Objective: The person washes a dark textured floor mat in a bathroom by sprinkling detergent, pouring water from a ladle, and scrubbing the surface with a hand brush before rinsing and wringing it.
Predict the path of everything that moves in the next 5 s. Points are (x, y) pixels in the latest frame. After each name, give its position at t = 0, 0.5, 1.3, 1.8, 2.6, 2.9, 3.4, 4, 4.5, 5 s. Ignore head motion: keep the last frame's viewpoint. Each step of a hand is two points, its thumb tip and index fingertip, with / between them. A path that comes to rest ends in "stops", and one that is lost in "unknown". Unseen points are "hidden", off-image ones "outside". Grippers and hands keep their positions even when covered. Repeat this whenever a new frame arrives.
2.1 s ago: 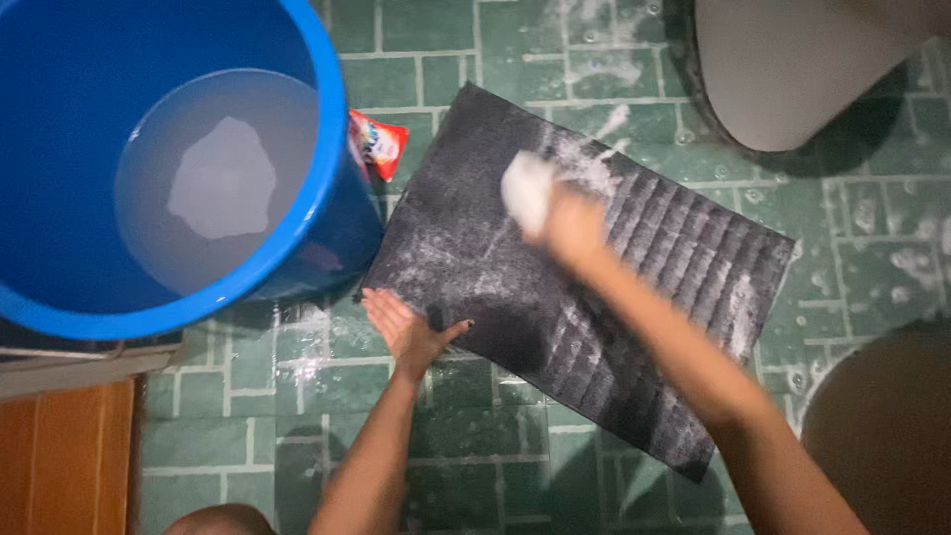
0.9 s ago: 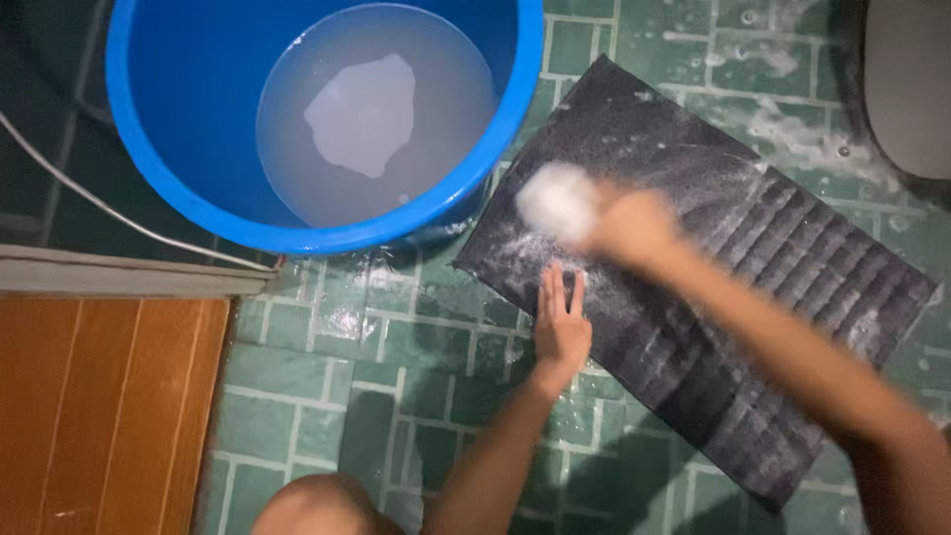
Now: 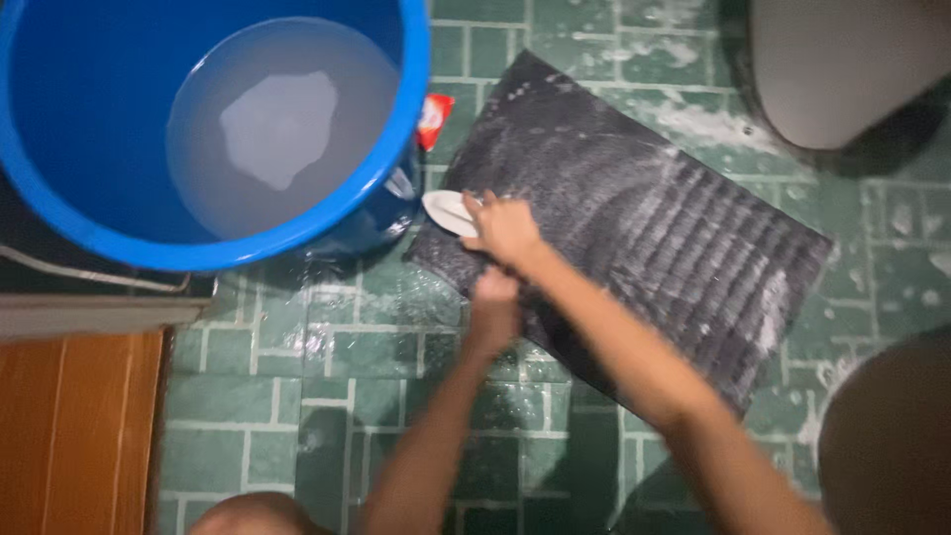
dark floor mat with worn beige backing: (621, 230) (613, 259) (631, 281) (631, 288) (645, 283) (657, 289) (644, 287) (638, 290) (655, 299) (615, 286)
white scrub brush with blue bristles: (458, 214) (702, 406) (722, 426) (753, 456) (795, 378) (619, 143) (841, 318) (861, 338) outside outside
left hand: (514, 293)/(516, 280) (456, 269)/(445, 236) (499, 279)/(489, 228) (530, 321)/(532, 231) (554, 314)/(539, 224) (557, 316)/(545, 226) (549, 313)/(540, 222) (543, 313)/(534, 222) (736, 392)/(718, 376) (746, 396)/(732, 372)
right hand: (462, 240)/(466, 186) (659, 410)/(710, 401) (687, 431)/(750, 435) (703, 439)/(752, 442) (753, 371)/(818, 376) (593, 166)/(633, 151) (803, 316)/(862, 327) (829, 336)/(888, 333) outside outside

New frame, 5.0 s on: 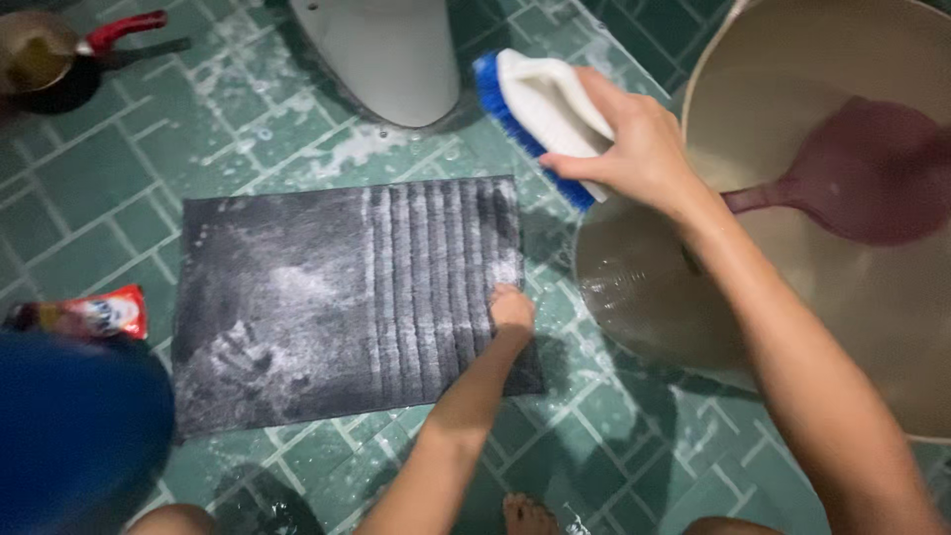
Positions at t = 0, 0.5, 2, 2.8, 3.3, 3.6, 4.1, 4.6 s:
dark floor mat with worn beige backing: (357, 300) (321, 311) (366, 283) (386, 323) (373, 318) (379, 280) (422, 283) (385, 300)
white scrub brush with blue bristles: (544, 122) (562, 124) (565, 119) (569, 117) (564, 123) (563, 119) (449, 260) (439, 275)
left hand: (518, 291)/(500, 283) (442, 267)/(456, 283) (465, 263)/(460, 259) (504, 379)/(506, 369) (501, 208)/(499, 193) (450, 197)/(422, 160) (287, 395)/(279, 406) (261, 386)/(245, 376)
right hand: (549, 165)/(568, 72) (551, 164)/(581, 73) (543, 146)/(579, 74) (550, 148)/(585, 65) (548, 154)/(593, 65) (546, 160)/(578, 83) (476, 278)/(441, 229) (437, 303)/(449, 253)

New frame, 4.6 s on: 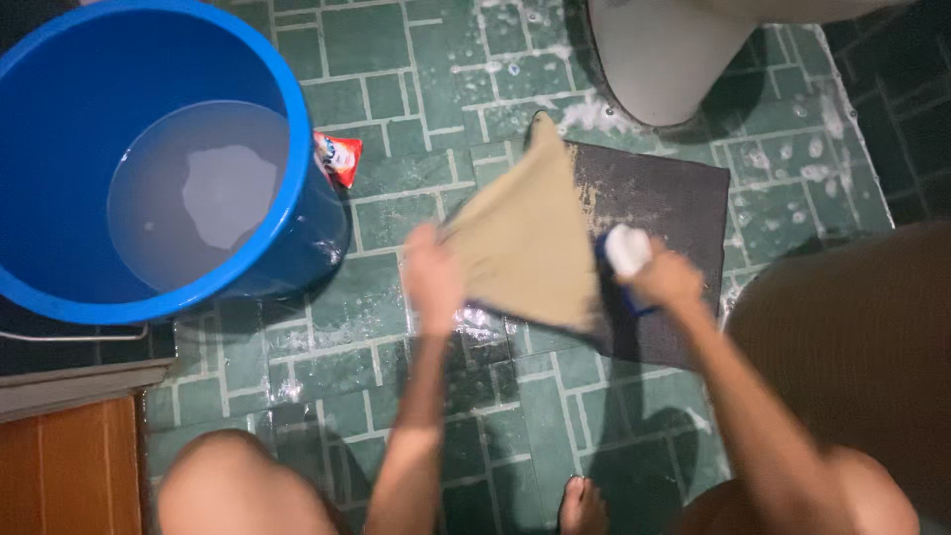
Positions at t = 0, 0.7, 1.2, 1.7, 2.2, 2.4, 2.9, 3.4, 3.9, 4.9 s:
dark floor mat with worn beige backing: (582, 250) (589, 251) (564, 246) (577, 241) (576, 244) (577, 250) (584, 266) (584, 252) stops
white scrub brush with blue bristles: (629, 259) (553, 274) (553, 274) (526, 261) (623, 222) (506, 266) (497, 267) (444, 236) (450, 171) (671, 167)
left hand: (442, 251)/(432, 234) (456, 206)/(465, 213) (432, 247)/(391, 220) (418, 301)/(398, 293) (409, 326)/(396, 321) (411, 324)/(399, 317) (408, 326)/(401, 325) (404, 327)/(395, 326) (410, 333)/(393, 331) (395, 334)/(381, 331)
right hand: (612, 282)/(649, 246) (540, 298)/(574, 259) (541, 294)/(575, 258) (513, 290)/(544, 266) (603, 249)/(638, 205) (539, 272)/(559, 255) (512, 267)/(532, 236) (460, 244)/(466, 209) (469, 201)/(475, 183) (638, 183)/(672, 186)

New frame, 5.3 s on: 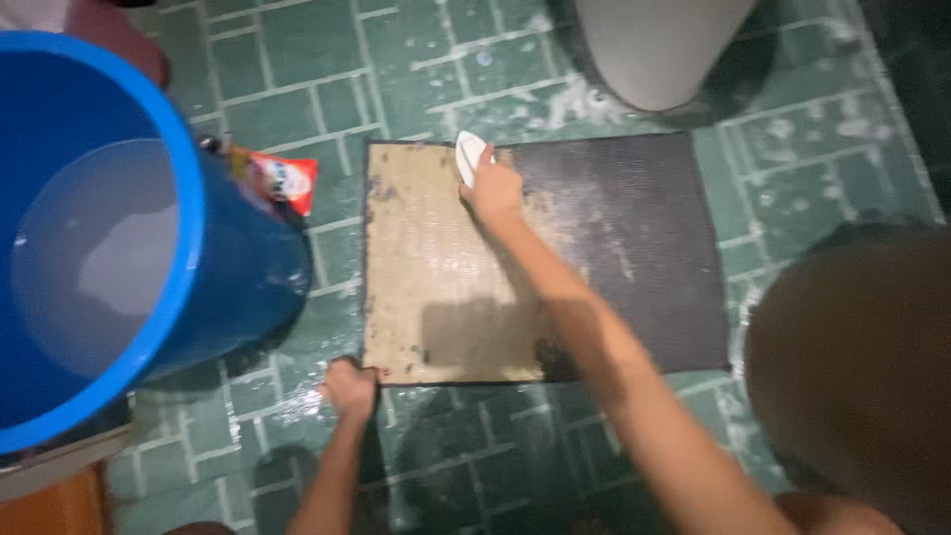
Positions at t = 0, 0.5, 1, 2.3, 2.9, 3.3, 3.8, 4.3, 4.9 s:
dark floor mat with worn beige backing: (541, 262) (545, 263) (497, 279) (506, 275) (496, 265) (496, 261) (492, 258) (509, 263) (499, 244)
white scrub brush with blue bristles: (473, 163) (532, 153) (433, 195) (556, 231) (569, 263) (586, 287) (599, 302) (448, 346) (542, 313)
left hand: (375, 372)/(358, 370) (416, 290)/(414, 239) (380, 299)/(337, 242) (383, 286)/(349, 231) (384, 271)/(353, 216) (391, 281)/(348, 218) (370, 263)/(350, 222) (378, 371)/(371, 350) (371, 363)/(367, 355)
right hand: (477, 182)/(499, 148) (517, 193)/(555, 175) (443, 230)/(461, 178) (570, 250)/(607, 225) (571, 295)/(593, 275) (575, 309)/(619, 272) (581, 313)/(624, 288) (443, 364)/(473, 340) (527, 344)/(561, 334)

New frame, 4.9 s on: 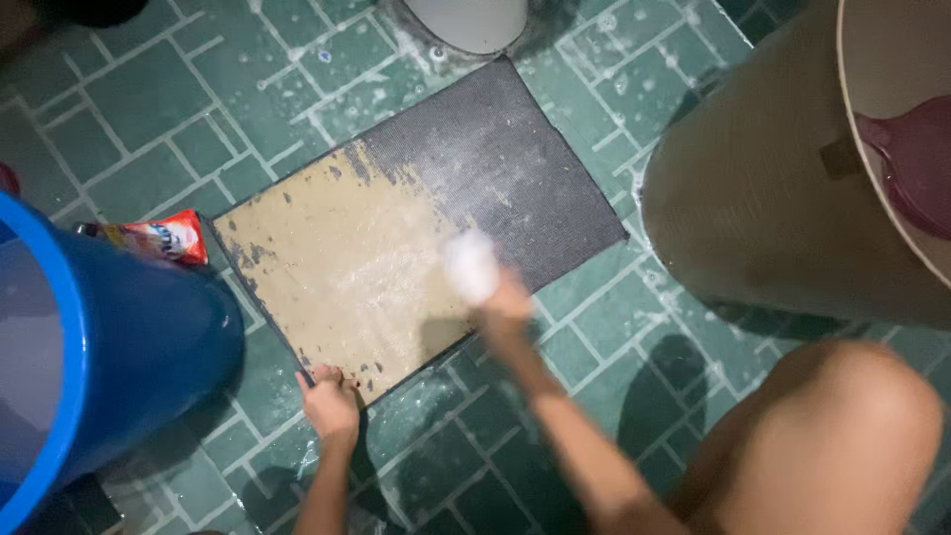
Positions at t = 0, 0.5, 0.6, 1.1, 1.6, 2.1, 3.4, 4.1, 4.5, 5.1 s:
dark floor mat with worn beige backing: (416, 227) (413, 224) (414, 224) (413, 252) (417, 244) (413, 254) (414, 261) (413, 284) (416, 295) (438, 289)
white scrub brush with blue bristles: (471, 267) (548, 204) (535, 205) (518, 213) (381, 327) (439, 223) (589, 217) (544, 251) stops
purple plastic water ladle: (918, 163) (918, 163) (918, 163) (918, 163) (918, 163) (918, 163) (918, 163) (918, 163) (918, 163) outside
left hand: (349, 377)/(343, 372) (340, 372)/(333, 364) (341, 373)/(335, 364) (365, 378)/(359, 359) (372, 372)/(365, 362) (369, 369)/(362, 357) (379, 368)/(377, 361) (387, 403)/(381, 395) (390, 416)/(371, 397) (363, 388)/(303, 425)
right hand: (470, 299)/(495, 277) (532, 236)/(555, 194) (522, 238)/(548, 198) (507, 255)/(531, 223) (403, 341)/(395, 301) (444, 260)/(470, 231) (569, 242)/(598, 200) (636, 91)/(647, 42) (740, 200)/(734, 189) outside

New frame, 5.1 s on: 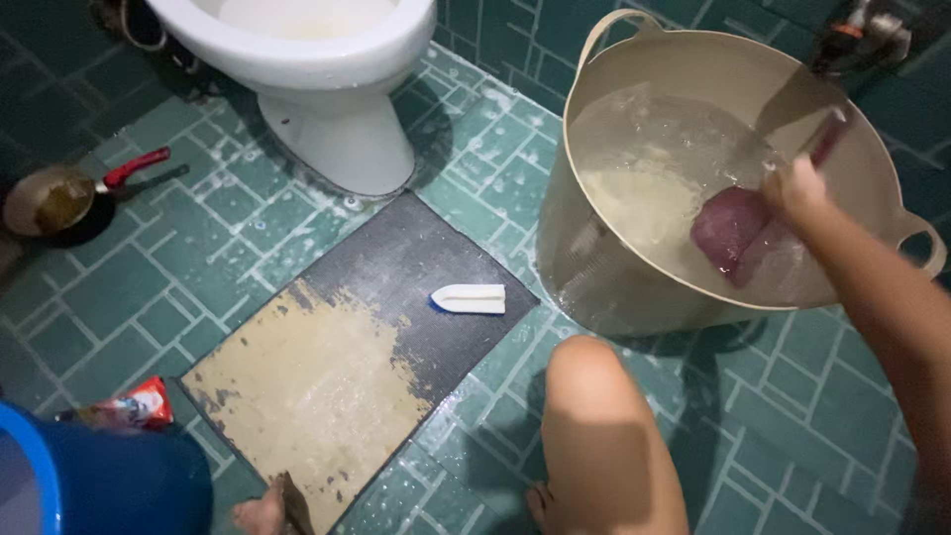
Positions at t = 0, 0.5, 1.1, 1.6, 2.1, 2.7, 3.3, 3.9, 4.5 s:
dark floor mat with worn beige backing: (357, 354) (359, 342) (235, 304) (353, 325) (336, 362) (383, 380) (411, 412) (383, 363) (422, 333)
purple plastic water ladle: (736, 230) (677, 256) (658, 173) (556, 255) (459, 421) (479, 439) (460, 404) (605, 292) (617, 276)
left hand: (290, 457)/(238, 503) (252, 418)/(243, 417) (231, 133)/(225, 118) (389, 322)/(378, 324) (373, 400)/(374, 400) (419, 413)/(420, 409) (417, 398)/(412, 400) (314, 378)/(315, 335) (383, 404)/(390, 384)
right hand: (766, 199)/(768, 175) (719, 253)/(719, 260) (706, 194)/(702, 205) (625, 299)/(617, 307) (521, 490)/(530, 486) outside/(569, 508) outside/(565, 513) (616, 377)/(630, 339) (616, 303)/(619, 310)

